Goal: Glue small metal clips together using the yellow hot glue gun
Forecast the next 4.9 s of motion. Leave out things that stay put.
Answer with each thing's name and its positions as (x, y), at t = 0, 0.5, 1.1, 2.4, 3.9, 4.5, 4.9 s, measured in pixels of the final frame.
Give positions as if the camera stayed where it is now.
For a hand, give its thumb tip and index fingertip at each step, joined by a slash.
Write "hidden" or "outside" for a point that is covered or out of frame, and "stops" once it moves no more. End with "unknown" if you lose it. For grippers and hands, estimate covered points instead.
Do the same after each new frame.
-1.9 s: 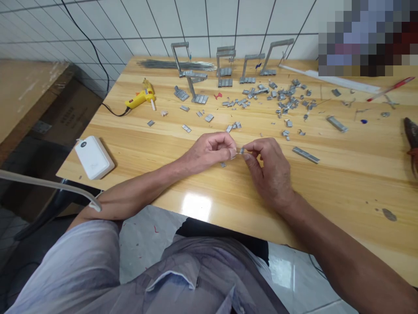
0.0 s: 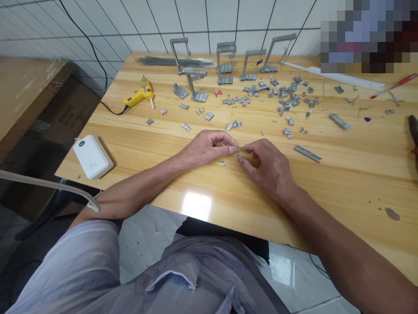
thin metal staple sliver: (238, 148) (240, 152) (241, 150) (237, 147) (239, 152) (240, 150) (248, 150)
left hand: (239, 150)/(236, 150) (242, 153)/(241, 152) (238, 154)/(238, 152) (239, 147)/(234, 152) (237, 156)/(235, 155) (238, 154)/(236, 153) (229, 147)/(229, 148)
right hand: (243, 158)/(241, 152) (241, 156)/(243, 153) (248, 153)/(244, 154) (251, 151)/(249, 146) (244, 157)/(240, 155) (246, 155)/(243, 153) (256, 151)/(254, 160)

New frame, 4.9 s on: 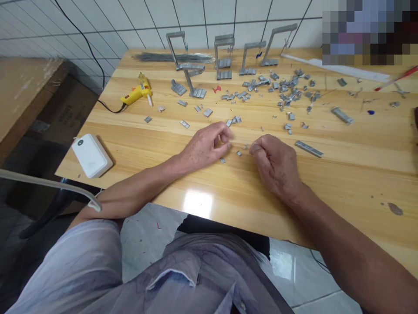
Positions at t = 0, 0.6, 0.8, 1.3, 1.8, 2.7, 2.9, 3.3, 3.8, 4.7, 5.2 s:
thin metal staple sliver: (248, 146) (245, 148) (245, 149) (243, 151) (242, 151) (237, 150) (237, 150) (238, 148) (237, 144) stops
left hand: (228, 144)/(228, 144) (230, 141)/(236, 143) (235, 146)/(231, 152) (241, 155)/(243, 146) (240, 154)/(240, 150) (234, 151)/(236, 156) (233, 150)/(235, 154) (236, 148)/(234, 152) (238, 144)/(231, 148) (238, 143)/(232, 148) (228, 133)/(225, 136)
right hand: (255, 147)/(253, 156) (251, 149)/(245, 145) (251, 148)/(247, 150) (245, 150)/(244, 151) (243, 151)/(244, 152) (243, 153)/(242, 155) (245, 153)/(243, 156) (245, 152)/(244, 155) (246, 152)/(244, 155) (245, 152)/(245, 155) (250, 148)/(249, 149)

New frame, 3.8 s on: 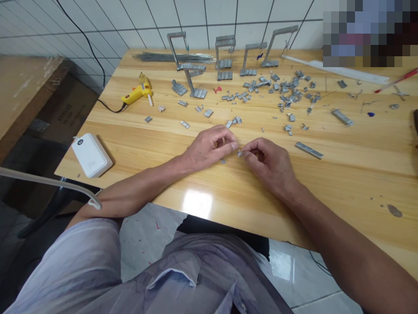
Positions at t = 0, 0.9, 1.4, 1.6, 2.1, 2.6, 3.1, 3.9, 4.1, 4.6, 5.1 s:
thin metal staple sliver: (238, 145) (237, 144) (237, 144) (237, 143) (237, 142) (244, 150) (242, 151) (241, 151) (240, 152) stops
left hand: (239, 145)/(231, 149) (238, 144)/(232, 149) (229, 133)/(226, 137) (224, 129)/(221, 133) (238, 139)/(230, 143) (248, 150)/(237, 151) (247, 152)/(236, 152) (243, 150)/(236, 150) (240, 151)/(236, 152) (236, 153)/(237, 155) (234, 151)/(236, 154)
right hand: (246, 153)/(244, 156) (246, 153)/(245, 155) (250, 149)/(249, 150) (253, 149)/(251, 150) (246, 150)/(246, 145) (243, 150)/(242, 155) (240, 152)/(243, 157) (238, 154)/(243, 158) (237, 155)/(243, 160) (236, 156)/(240, 160) (240, 155)/(240, 160)

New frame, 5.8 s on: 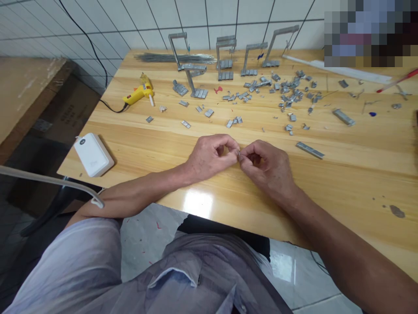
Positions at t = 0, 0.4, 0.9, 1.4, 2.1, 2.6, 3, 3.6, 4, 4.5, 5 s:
left hand: (235, 152)/(236, 155) (239, 152)/(237, 152) (233, 155)/(235, 156) (237, 154)/(237, 155) (236, 149)/(234, 150) (240, 152)/(237, 153) (236, 157)/(237, 155) (233, 150)/(231, 152) (240, 153)/(236, 155) (233, 157)/(235, 156) (229, 149)/(229, 149)
right hand: (243, 158)/(244, 162) (244, 156)/(245, 161) (245, 160)/(245, 163) (245, 158)/(246, 163) (247, 157)/(248, 162) (249, 156)/(245, 160) (248, 157)/(245, 160) (250, 153)/(248, 158) (249, 154)/(243, 158) (247, 157)/(242, 156) (252, 149)/(252, 154)

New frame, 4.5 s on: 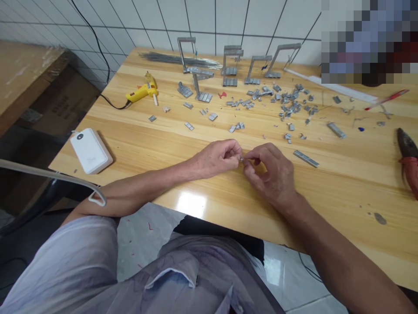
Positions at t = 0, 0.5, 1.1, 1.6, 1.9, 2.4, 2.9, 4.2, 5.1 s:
left hand: (236, 161)/(237, 160) (232, 153)/(232, 154) (230, 147)/(235, 149) (236, 150)/(236, 153) (245, 160)/(245, 156) (237, 163)/(239, 165) (238, 165)/(239, 167) (234, 150)/(235, 154) (241, 155)/(245, 153)
right hand: (249, 162)/(245, 161) (255, 155)/(254, 159) (276, 150)/(269, 152) (263, 156)/(260, 160) (252, 158)/(251, 162) (248, 164)/(245, 165) (251, 164)/(247, 166) (265, 155)/(262, 157) (245, 150)/(248, 154)

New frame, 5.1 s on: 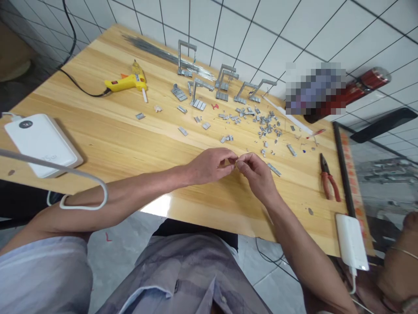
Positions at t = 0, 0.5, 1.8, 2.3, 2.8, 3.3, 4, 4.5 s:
left hand: (233, 165)/(236, 164) (238, 170)/(233, 172) (230, 164)/(226, 167) (228, 163)/(224, 166) stops
right hand: (238, 162)/(239, 165) (240, 165)/(240, 168) (317, 137)/(317, 141) (310, 140)/(309, 141) (307, 142)/(308, 142) unknown

